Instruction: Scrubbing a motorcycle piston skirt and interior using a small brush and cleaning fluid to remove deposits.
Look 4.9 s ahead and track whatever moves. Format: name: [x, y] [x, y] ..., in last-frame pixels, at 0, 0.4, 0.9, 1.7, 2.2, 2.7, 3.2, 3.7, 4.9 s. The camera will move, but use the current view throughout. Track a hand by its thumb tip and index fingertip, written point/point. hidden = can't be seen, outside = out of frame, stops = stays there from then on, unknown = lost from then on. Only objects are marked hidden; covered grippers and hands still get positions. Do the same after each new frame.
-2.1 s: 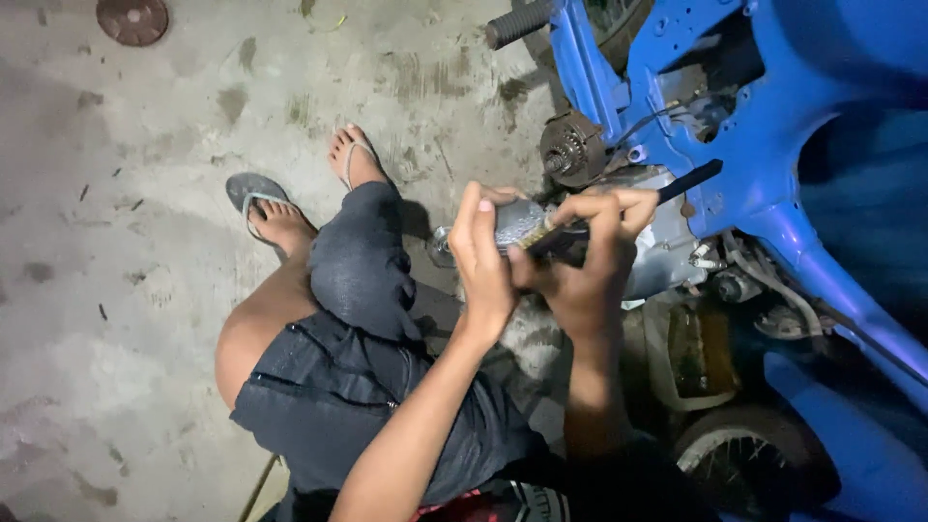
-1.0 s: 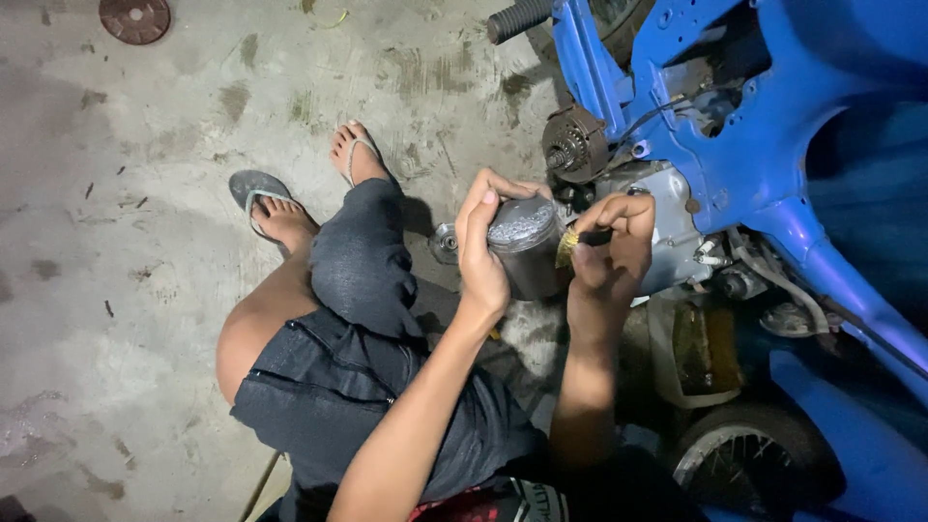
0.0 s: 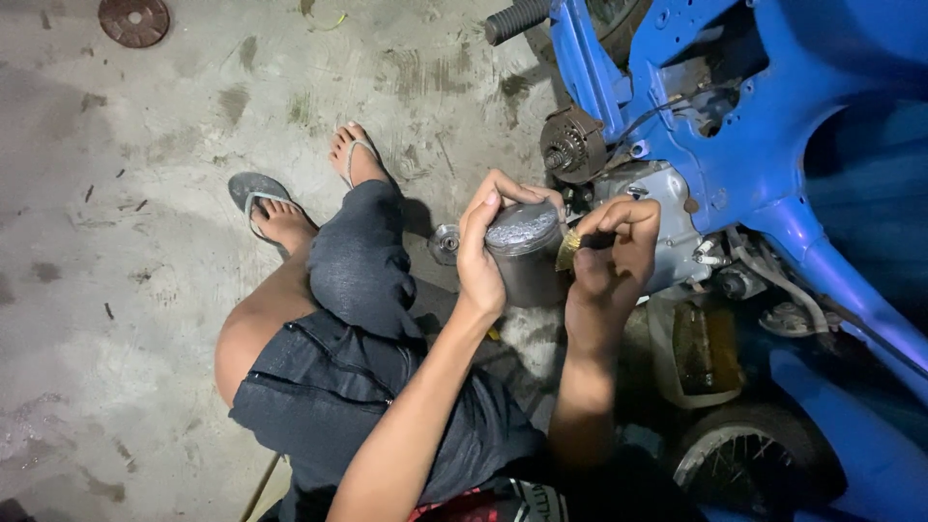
small black-handled brass brush: [590, 241] [578, 251] [569, 266] [571, 267] [577, 264] [579, 255] [602, 228] [615, 221] [582, 230]
left hand: [492, 192]/[528, 206] [475, 191]/[524, 200] [461, 204]/[530, 203] [458, 215]/[530, 203] [453, 212]/[533, 199] [458, 219]/[534, 204] [489, 231]/[543, 211] [511, 228]/[547, 208] [489, 210]/[528, 195]
right hand: [577, 243]/[606, 235] [570, 256]/[586, 242] [555, 289]/[590, 251] [568, 293]/[582, 249] [621, 269]/[597, 257] [600, 243]/[597, 249] [558, 257]/[590, 230] [561, 239]/[595, 212] [519, 264]/[563, 228]

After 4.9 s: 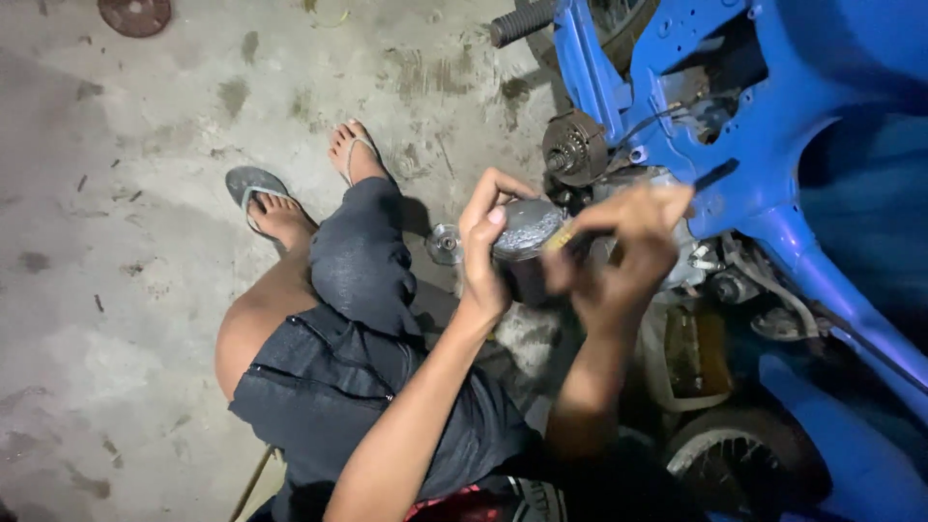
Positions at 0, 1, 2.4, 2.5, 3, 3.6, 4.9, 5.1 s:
small black-handled brass brush: [592, 235] [587, 225] [575, 230] [569, 236] [576, 213] [568, 200] [575, 223] [583, 215]
left hand: [499, 212]/[536, 199] [505, 223]/[528, 198] [493, 200]/[523, 198] [493, 200]/[523, 199] [491, 200]/[520, 200] [485, 199]/[515, 200] [491, 198]/[517, 196] [488, 201]/[514, 203]
right hand: [530, 265]/[571, 233] [559, 234]/[566, 218] [556, 243]/[558, 230] [552, 244]/[556, 235] [553, 212]/[561, 214] [554, 200]/[556, 200] [525, 222]/[556, 224] [550, 209]/[568, 215]

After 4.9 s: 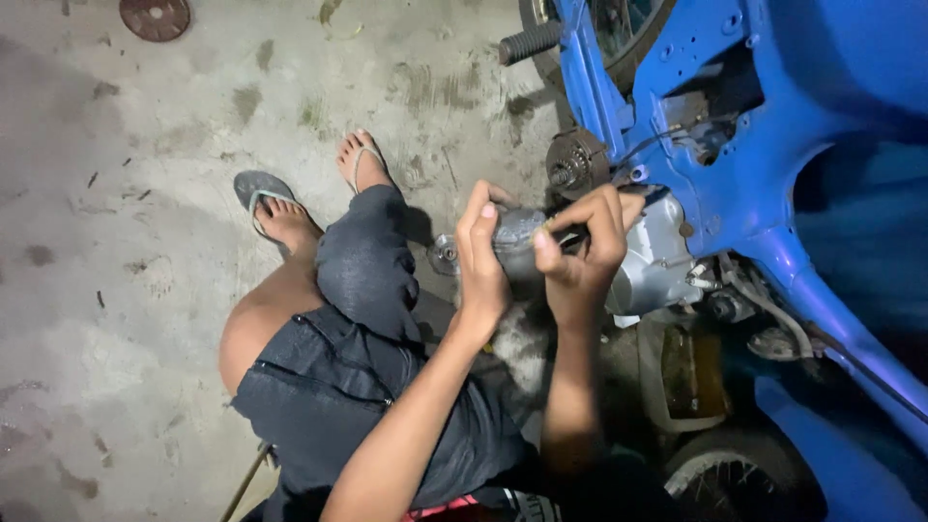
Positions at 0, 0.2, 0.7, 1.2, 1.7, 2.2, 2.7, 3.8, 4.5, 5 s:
metal motorcycle piston: [518, 248] [526, 248] [524, 251] [522, 254] [534, 258] [529, 253] [540, 261] [536, 257] stops
small black-handled brass brush: [573, 232] [581, 224] [575, 232] [566, 219] [577, 253] [579, 221] [599, 224] [594, 223] [588, 236] [583, 237]
left hand: [493, 207]/[518, 206] [490, 209]/[515, 213] [483, 204]/[523, 213] [474, 219]/[520, 206] [486, 198]/[548, 210] [488, 197]/[521, 207] [515, 203]/[545, 214] [511, 207]/[533, 209] [492, 207]/[536, 212] [477, 191]/[547, 200]
right hand: [526, 229]/[555, 233] [550, 218]/[566, 224] [548, 235]/[561, 235] [569, 216]/[571, 221] [592, 249]/[583, 251] [561, 212]/[564, 223] [567, 211]/[587, 222] [560, 218]/[579, 223] [616, 224]/[600, 239] [587, 231]/[586, 240]

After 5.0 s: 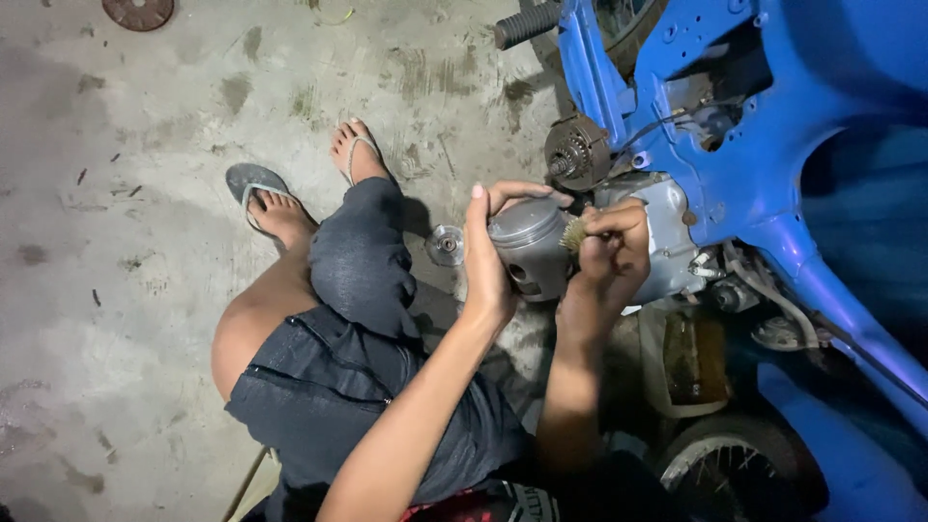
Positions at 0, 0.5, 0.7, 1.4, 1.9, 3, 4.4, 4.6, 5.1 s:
small black-handled brass brush: [587, 233] [584, 241] [595, 231] [584, 227] [579, 214] [579, 216] [571, 224] [571, 213] [561, 202]
left hand: [475, 185]/[548, 193] [497, 198]/[549, 205] [498, 198]/[547, 207] [492, 197]/[541, 204] [488, 198]/[530, 207] [482, 197]/[534, 204] [490, 192]/[528, 207] [480, 192]/[529, 200] [481, 193]/[527, 204]
right hand: [592, 228]/[589, 235] [530, 245]/[565, 239] [547, 232]/[576, 228] [547, 220]/[568, 227] [544, 204]/[564, 215] [535, 211]/[564, 215] [531, 221]/[556, 223] [538, 202]/[556, 210] [556, 195]/[556, 203]

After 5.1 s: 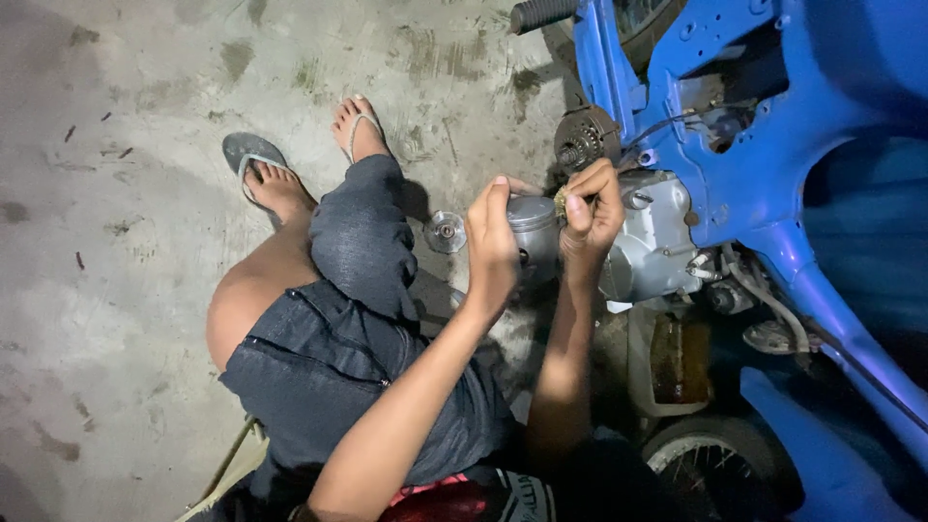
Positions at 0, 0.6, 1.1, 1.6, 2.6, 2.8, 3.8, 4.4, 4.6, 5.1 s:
small black-handled brass brush: [574, 199] [587, 221] [576, 206] [578, 208] [594, 252] [586, 256] [600, 224] [594, 225] [613, 208] [604, 213]
left hand: [496, 183]/[541, 198] [505, 180]/[549, 198] [502, 182]/[543, 195] [511, 182]/[551, 202] [518, 180]/[563, 195] [536, 186]/[577, 203] [500, 209]/[547, 193] [545, 215]/[545, 192] [516, 212]/[553, 196] [518, 207]/[552, 197]
right hand: [570, 191]/[568, 200] [543, 215]/[569, 217] [569, 195]/[571, 210] [582, 195]/[583, 213] [546, 253]/[568, 247] [542, 258]/[562, 250] [557, 218]/[578, 220] [546, 216]/[571, 224] [584, 200]/[593, 208] [577, 205]/[588, 213]

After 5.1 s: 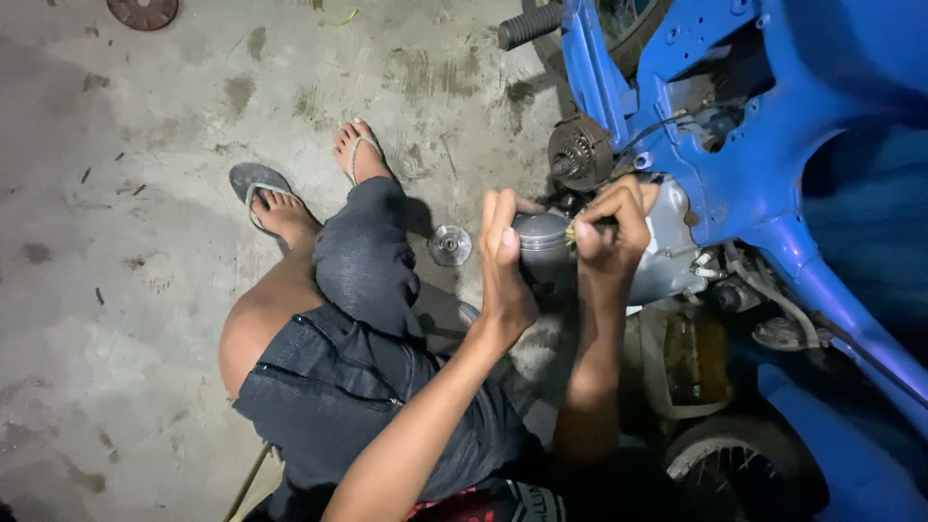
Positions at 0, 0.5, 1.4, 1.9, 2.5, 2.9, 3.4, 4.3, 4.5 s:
small black-handled brass brush: [597, 226] [583, 212] [575, 237] [584, 218] [570, 217] [565, 217] [572, 221] [585, 220] [584, 216]
left hand: [509, 229]/[545, 214] [494, 220]/[530, 212] [526, 226]/[534, 212] [490, 219]/[534, 213] [490, 220]/[522, 221] [489, 216]/[533, 211] [489, 214]/[536, 209] [482, 214]/[529, 213] [479, 216]/[528, 212]
right hand: [569, 220]/[582, 225] [562, 209]/[569, 211] [533, 236]/[560, 235] [563, 209]/[568, 221] [570, 208]/[566, 212] [579, 203]/[567, 209] [570, 210]/[573, 220] [559, 206]/[569, 221] [564, 202]/[568, 217]

